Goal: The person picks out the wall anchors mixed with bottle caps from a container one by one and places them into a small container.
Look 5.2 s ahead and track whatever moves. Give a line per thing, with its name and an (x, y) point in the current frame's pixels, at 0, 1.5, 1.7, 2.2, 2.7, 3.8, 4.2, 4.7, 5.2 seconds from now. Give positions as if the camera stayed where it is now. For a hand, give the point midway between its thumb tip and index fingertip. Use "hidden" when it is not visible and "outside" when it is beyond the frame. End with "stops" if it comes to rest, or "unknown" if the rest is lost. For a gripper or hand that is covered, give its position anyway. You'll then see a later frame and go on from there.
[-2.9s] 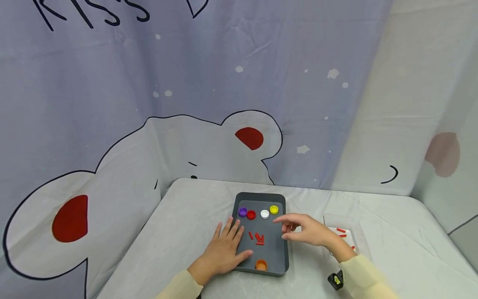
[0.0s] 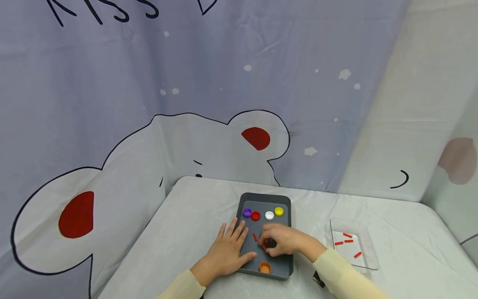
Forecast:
red wall anchor: (264, 247) (308, 240) (322, 238) (342, 237) (353, 237) (348, 244) stops
right hand: (261, 246) (304, 239) (316, 237) (338, 236) (347, 236) (311, 230) (292, 231) (275, 231) (265, 233)

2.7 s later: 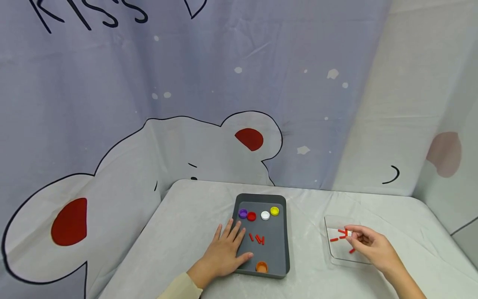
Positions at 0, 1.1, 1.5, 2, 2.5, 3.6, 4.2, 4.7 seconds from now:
red wall anchor: (347, 233) (342, 240) stops
right hand: (342, 232) (306, 228) (288, 230) (271, 231) (260, 233) (259, 240) (262, 239) (266, 233)

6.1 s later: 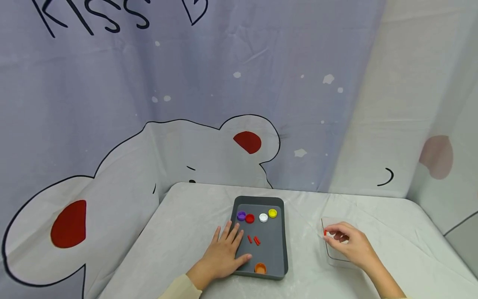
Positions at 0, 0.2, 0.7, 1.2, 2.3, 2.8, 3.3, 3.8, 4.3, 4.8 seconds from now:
red wall anchor: (325, 233) (333, 234) (346, 235) (340, 247) stops
right hand: (321, 233) (329, 235) (341, 235) (341, 230) (280, 228) (264, 232) (255, 240) (254, 240) (256, 241) (258, 241)

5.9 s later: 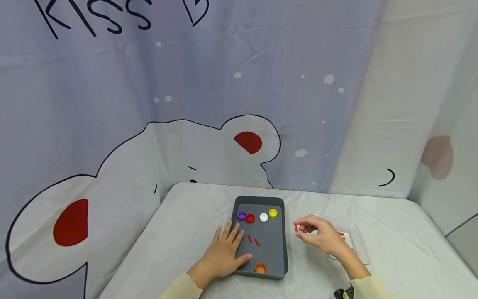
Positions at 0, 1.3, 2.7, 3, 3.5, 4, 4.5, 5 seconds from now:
red wall anchor: (296, 228) (341, 236) hidden (332, 247) stops
right hand: (291, 228) (336, 236) (273, 232) (264, 233) (256, 238) stops

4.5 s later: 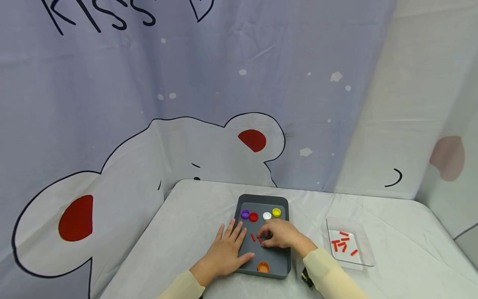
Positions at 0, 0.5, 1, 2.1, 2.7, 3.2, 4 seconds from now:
red wall anchor: (261, 241) (261, 238) (272, 233) (319, 232) (339, 235) (338, 255) (338, 255)
right hand: (258, 240) (259, 237) (269, 233) (315, 232) (334, 235) (325, 233) (277, 228)

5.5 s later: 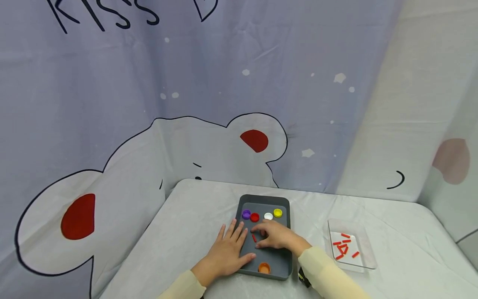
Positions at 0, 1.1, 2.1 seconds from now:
red wall anchor: (255, 238) (262, 233) (343, 232)
right hand: (251, 238) (259, 234) (337, 233)

